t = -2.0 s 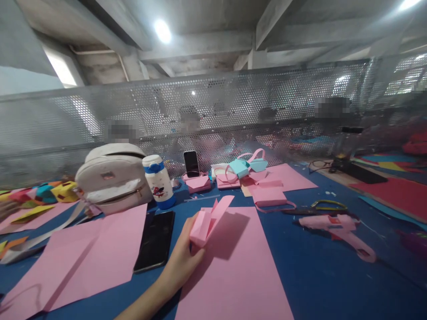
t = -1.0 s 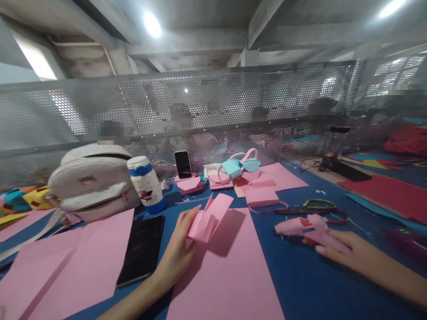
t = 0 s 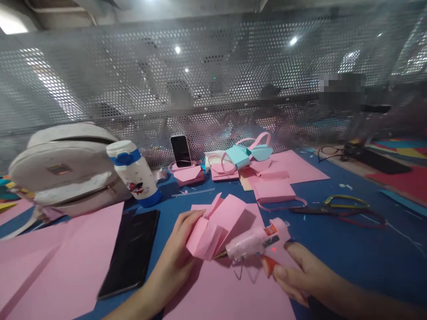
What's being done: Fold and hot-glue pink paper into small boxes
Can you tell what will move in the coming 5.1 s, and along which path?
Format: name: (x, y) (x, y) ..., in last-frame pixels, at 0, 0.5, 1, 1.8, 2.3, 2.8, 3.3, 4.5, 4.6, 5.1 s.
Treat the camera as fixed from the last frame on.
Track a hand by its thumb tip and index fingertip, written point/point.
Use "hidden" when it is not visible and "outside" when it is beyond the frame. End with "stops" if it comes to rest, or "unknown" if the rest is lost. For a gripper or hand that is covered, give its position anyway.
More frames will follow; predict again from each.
pink hot glue gun: (262, 243) (261, 244) (259, 248) (261, 243) (262, 241) (263, 240) (265, 237) (271, 229) stops
right hand: (270, 263)/(268, 269) (269, 266)/(270, 271) (272, 270)/(272, 278) (271, 264)/(272, 273) (270, 263)/(270, 270) (271, 260)/(279, 276) (274, 258)/(281, 274) (277, 247)/(286, 265) (278, 245)/(287, 265) (276, 245)/(289, 268)

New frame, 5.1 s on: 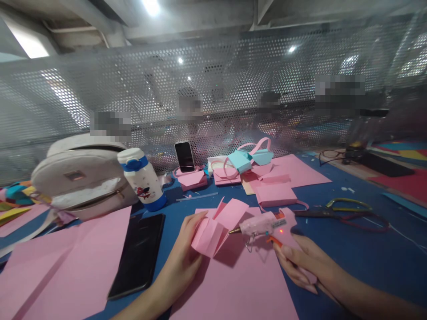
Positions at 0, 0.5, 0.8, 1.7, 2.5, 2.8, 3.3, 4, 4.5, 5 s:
folded pink paper box: (218, 228) (217, 227) (217, 226) (216, 227) (216, 227) (216, 226) (216, 226) (209, 223) (209, 223) (213, 229)
pink hot glue gun: (272, 227) (273, 226) (273, 226) (276, 228) (276, 230) (276, 227) (274, 224) (321, 215) (356, 235) (392, 262)
left hand: (205, 244)/(209, 215) (205, 241)/(209, 214) (204, 243)/(207, 214) (203, 244)/(208, 214) (204, 242)/(209, 215) (202, 243)/(207, 214) (204, 243)/(207, 214) (200, 239)/(200, 212) (201, 240)/(201, 213) (204, 246)/(203, 215)
right hand: (277, 245)/(291, 268) (278, 244)/(286, 259) (279, 246)/(292, 265) (277, 246)/(294, 269) (280, 250)/(295, 272) (280, 248)/(295, 271) (279, 244)/(295, 268) (325, 225)/(328, 240) (366, 254)/(366, 263) outside/(425, 271)

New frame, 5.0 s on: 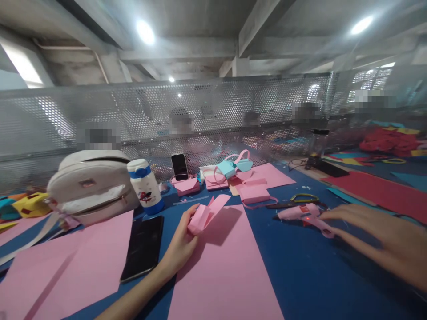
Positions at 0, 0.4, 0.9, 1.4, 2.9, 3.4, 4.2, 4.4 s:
folded pink paper box: (207, 216) (218, 237) (217, 241) (219, 248) (217, 251) (217, 252) stops
left hand: (201, 228)/(199, 206) (208, 254)/(208, 220) (211, 260)/(208, 227) (208, 260)/(211, 236) (211, 261)/(212, 239) (210, 260)/(212, 241) (211, 265)/(215, 246) (213, 266)/(216, 246)
right hand: (336, 230)/(320, 219) (236, 237)/(232, 230) (235, 242)/(237, 245) (236, 250)/(237, 250) (236, 252)/(238, 255) (236, 252)/(239, 256) (235, 251)/(237, 255) (234, 255)/(232, 257)

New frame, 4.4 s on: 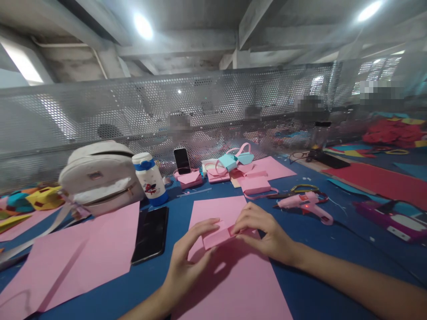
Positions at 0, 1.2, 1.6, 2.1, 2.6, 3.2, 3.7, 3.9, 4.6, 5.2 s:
left hand: (216, 246)/(219, 228) (213, 247)/(220, 240) (213, 245)/(220, 236) (211, 245)/(219, 237) (211, 244)/(219, 239) (213, 249)/(216, 232) (225, 252)/(220, 230) (223, 250)/(221, 232) (224, 250)/(220, 234) (220, 253)/(219, 234)
right hand: (235, 235)/(233, 237) (235, 240)/(228, 238) (235, 241)/(228, 240) (236, 242)/(228, 241) (234, 241)/(230, 241) (234, 245)/(233, 241) (231, 246)/(234, 245) (232, 248)/(234, 247) (231, 250)/(233, 249) (241, 243)/(226, 254)

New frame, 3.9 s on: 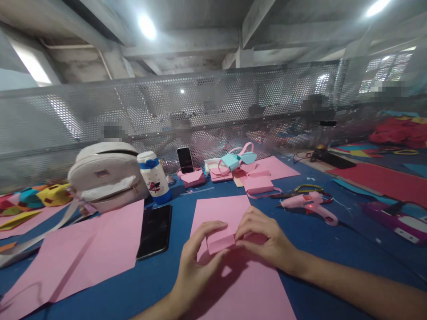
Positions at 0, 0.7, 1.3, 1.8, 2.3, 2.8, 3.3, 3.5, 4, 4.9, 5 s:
left hand: (226, 247)/(224, 230) (228, 247)/(224, 231) (224, 250)/(223, 232) (224, 249)/(223, 232) (224, 249)/(223, 232) (223, 248)/(223, 232) (222, 248)/(223, 232) (221, 246)/(224, 240) (221, 245)/(224, 245) (224, 253)/(229, 253) (224, 252)/(230, 254)
right hand: (235, 245)/(237, 245) (234, 247)/(236, 246) (244, 241)/(229, 251) (246, 241)/(228, 251) (246, 239)/(229, 250) (247, 237)/(230, 250) (239, 255)/(229, 247) (237, 252)/(229, 247) (237, 252)/(229, 247) (236, 251)/(234, 249) (235, 250)/(234, 249)

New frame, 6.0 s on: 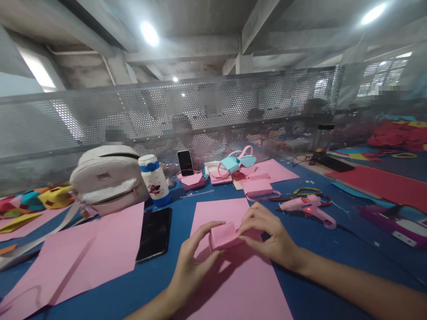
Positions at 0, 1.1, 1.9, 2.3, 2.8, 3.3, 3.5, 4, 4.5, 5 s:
right hand: (239, 233)/(239, 238) (239, 237)/(237, 237) (240, 234)/(240, 235) (240, 235)/(240, 236) (239, 237)/(239, 238) (241, 231)/(241, 234) (241, 233)/(239, 234) (238, 235)/(237, 237) (242, 228)/(243, 235) (246, 227)/(240, 231)

